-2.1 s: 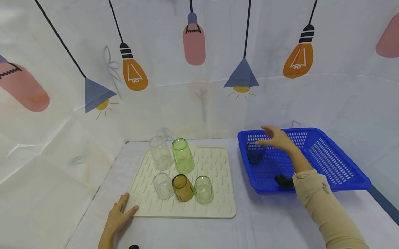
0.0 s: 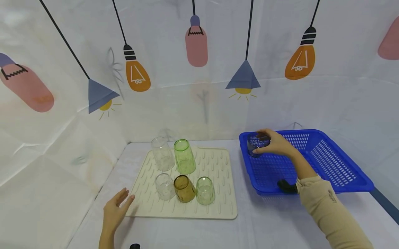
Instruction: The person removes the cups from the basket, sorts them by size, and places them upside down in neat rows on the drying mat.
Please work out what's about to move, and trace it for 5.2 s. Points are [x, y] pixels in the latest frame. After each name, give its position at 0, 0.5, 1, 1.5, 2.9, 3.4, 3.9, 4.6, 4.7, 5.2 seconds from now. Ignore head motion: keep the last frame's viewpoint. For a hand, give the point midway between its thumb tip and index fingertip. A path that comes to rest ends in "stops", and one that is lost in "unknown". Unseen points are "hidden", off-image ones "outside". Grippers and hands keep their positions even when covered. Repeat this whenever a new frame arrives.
smoky gray glass cup: [257, 145] [251, 145] [239, 153] [224, 161] [218, 165] [229, 169] [234, 172] [233, 189] [232, 190] [227, 193]
left hand: [127, 194] [146, 178] [176, 168] [210, 164] [219, 162] [219, 168] [179, 175] [130, 199] [129, 200] [130, 204]
right hand: [258, 142] [251, 142] [238, 151] [224, 160] [224, 165] [231, 170] [238, 174] [233, 188] [232, 189] [227, 191]

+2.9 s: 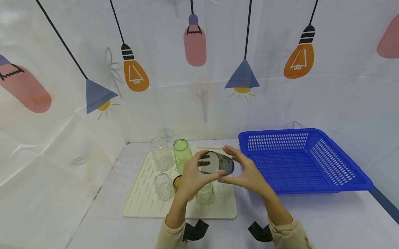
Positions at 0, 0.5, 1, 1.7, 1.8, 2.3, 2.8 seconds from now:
smoky gray glass cup: [217, 165] [228, 169] [233, 172] [232, 189] [231, 189] [226, 192] [225, 192]
left hand: [218, 162] [218, 168] [178, 175] [129, 199] [128, 201] [129, 205] [129, 205]
right hand: [223, 164] [230, 170] [237, 173] [232, 188] [232, 188] [227, 191] [225, 193]

